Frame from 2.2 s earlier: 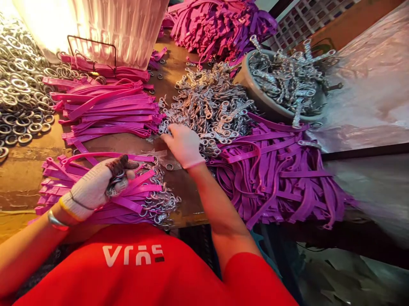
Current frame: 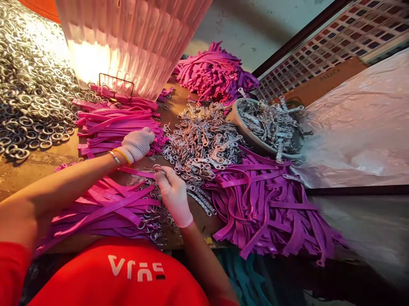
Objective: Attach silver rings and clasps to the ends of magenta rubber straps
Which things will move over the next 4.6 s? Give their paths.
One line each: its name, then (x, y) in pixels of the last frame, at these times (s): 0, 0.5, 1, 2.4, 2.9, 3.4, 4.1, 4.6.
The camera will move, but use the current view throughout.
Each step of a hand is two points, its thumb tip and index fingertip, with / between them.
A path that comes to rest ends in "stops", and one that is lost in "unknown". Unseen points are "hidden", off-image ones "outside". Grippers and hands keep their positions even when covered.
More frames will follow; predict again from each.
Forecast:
handful of silver rings: hidden hidden (111, 189) hidden (116, 189) (115, 202) (113, 215) (111, 225)
magenta rubber strap: (128, 142) (130, 160) (133, 181) (120, 193) hidden hidden hidden hidden
silver clasp: (157, 169) (159, 175) (146, 187) hidden hidden hidden hidden hidden
silver clasp: hidden hidden hidden hidden (167, 155) (147, 180) (133, 199) (127, 201)
right hand: (159, 172)/(153, 171) (164, 178)/(159, 173) (152, 191)/(145, 183) (138, 209)/(150, 204) (169, 159)/(171, 155) (153, 177)/(144, 173) (133, 203)/(130, 197) (132, 209)/(127, 199)

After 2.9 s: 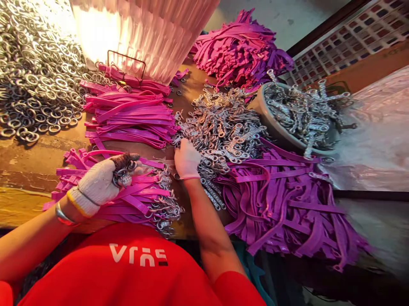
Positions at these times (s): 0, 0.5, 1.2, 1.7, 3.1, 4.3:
handful of silver rings: (123, 176) (122, 189) (121, 202) (118, 211) hidden hidden
silver clasp: (177, 144) (155, 168) (141, 188) (135, 189) (152, 180) (142, 191)
left hand: (133, 161)/(140, 161) (139, 174)/(144, 171) (139, 192)/(133, 202) (136, 191)/(129, 201) unknown
right hand: (179, 148)/(181, 144) (162, 166)/(153, 161) (141, 192)/(137, 185) (139, 197)/(134, 187) (158, 186)/(150, 178) (143, 195)/(141, 198)

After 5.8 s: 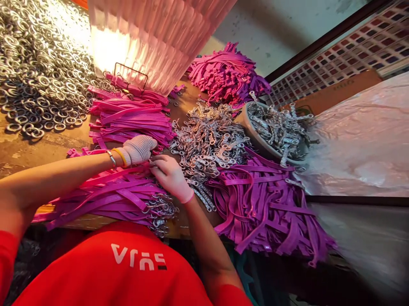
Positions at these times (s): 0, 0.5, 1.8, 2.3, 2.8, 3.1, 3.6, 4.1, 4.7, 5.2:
handful of silver rings: hidden hidden hidden hidden (120, 178) (121, 189) (129, 191) (131, 201) (127, 195) (131, 182)
magenta rubber strap: hidden (152, 158) (125, 169) (129, 181) hidden hidden hidden hidden hidden hidden
silver clasp: (152, 159) (159, 167) (140, 185) hidden hidden hidden hidden hidden hidden hidden
silver clasp: hidden hidden hidden hidden hidden (187, 152) (143, 176) (148, 183) (145, 179) (153, 157)
right hand: (152, 165)/(148, 167) (161, 171)/(155, 164) (141, 190)/(143, 181) (137, 196)/(150, 193) (189, 154)/(187, 151) (188, 152)/(188, 154) (150, 186)/(143, 182) (152, 184)/(144, 181) (143, 184)/(148, 186) (152, 153)/(153, 154)

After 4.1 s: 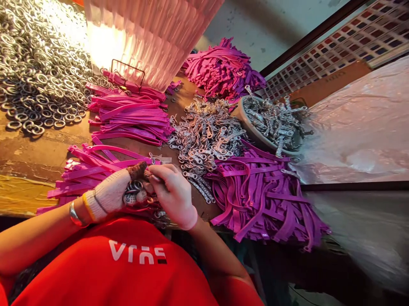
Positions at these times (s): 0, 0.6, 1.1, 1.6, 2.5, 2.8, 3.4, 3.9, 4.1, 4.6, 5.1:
handful of silver rings: (133, 192) (129, 186) (132, 174) (118, 167) hidden hidden hidden hidden hidden hidden (100, 160)
magenta rubber strap: hidden hidden (134, 137) (140, 162) (135, 195) (129, 211) (135, 209) (142, 205) (145, 201) (146, 206) (134, 149)
silver clasp: (148, 174) (146, 171) (152, 152) (151, 175) hidden hidden hidden hidden hidden hidden hidden
left hand: (150, 171)/(153, 177) (144, 171)/(141, 173) (153, 160)/(154, 164) (128, 150)/(133, 152) (139, 171)/(129, 183) (136, 189)/(132, 195) (130, 192)/(134, 197) (143, 176)/(138, 189) (144, 181)/(142, 189) (143, 185)/(143, 194) (117, 146)/(124, 146)
right hand: (152, 175)/(144, 172) (143, 175)/(149, 178) (151, 148)/(153, 149) (152, 171)/(150, 181) (144, 172)/(141, 169) (144, 178)/(139, 172) (137, 190)/(144, 188) (144, 176)/(144, 163) (147, 180)/(144, 168) (142, 187)/(151, 184) (174, 152)/(175, 152)

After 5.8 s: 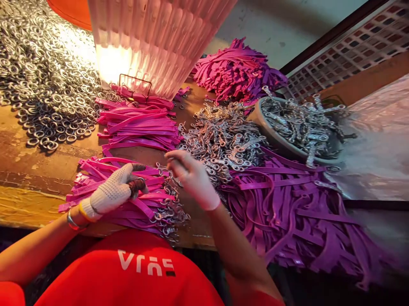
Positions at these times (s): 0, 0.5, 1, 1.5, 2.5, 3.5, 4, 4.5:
handful of silver rings: (135, 190) (131, 207) (135, 196) (138, 187) (97, 184) hidden hidden (117, 176)
magenta rubber strap: hidden hidden hidden (151, 177) (120, 206) (143, 232) (148, 231) hidden
silver clasp: (169, 161) (155, 185) (149, 194) (152, 168) hidden hidden hidden hidden
left hand: (144, 181)/(146, 169) (150, 189)/(146, 198) (147, 199)/(142, 201) (152, 171)/(151, 173) (105, 160)/(109, 162) (145, 203)/(146, 208) (146, 207)/(142, 215) (131, 160)/(138, 162)
right hand: (172, 161)/(166, 155) (157, 189)/(152, 176) (150, 198)/(149, 201) (156, 167)/(152, 170) (135, 229)/(119, 224) (146, 203)/(146, 184) (141, 209)/(151, 204) (184, 165)/(184, 162)

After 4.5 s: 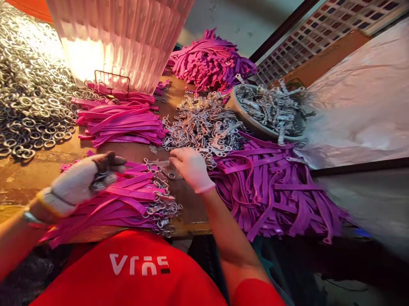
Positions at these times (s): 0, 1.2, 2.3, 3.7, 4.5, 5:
handful of silver rings: (101, 179) (128, 203) (117, 181) (114, 200) hidden hidden
magenta rubber strap: hidden hidden (120, 140) (137, 221) (142, 215) (140, 215)
silver clasp: (170, 159) (141, 186) (135, 146) (137, 179) (144, 189) hidden
left hand: (114, 160)/(122, 162) (144, 190)/(143, 198) (129, 165)/(129, 165) (132, 178)/(126, 190) (139, 195)/(141, 201) (139, 202)/(138, 209)
right hand: (170, 159)/(170, 157) (147, 190)/(141, 185) (135, 148)/(137, 147) (142, 181)/(133, 172) (145, 193)/(141, 179) (143, 203)/(151, 199)

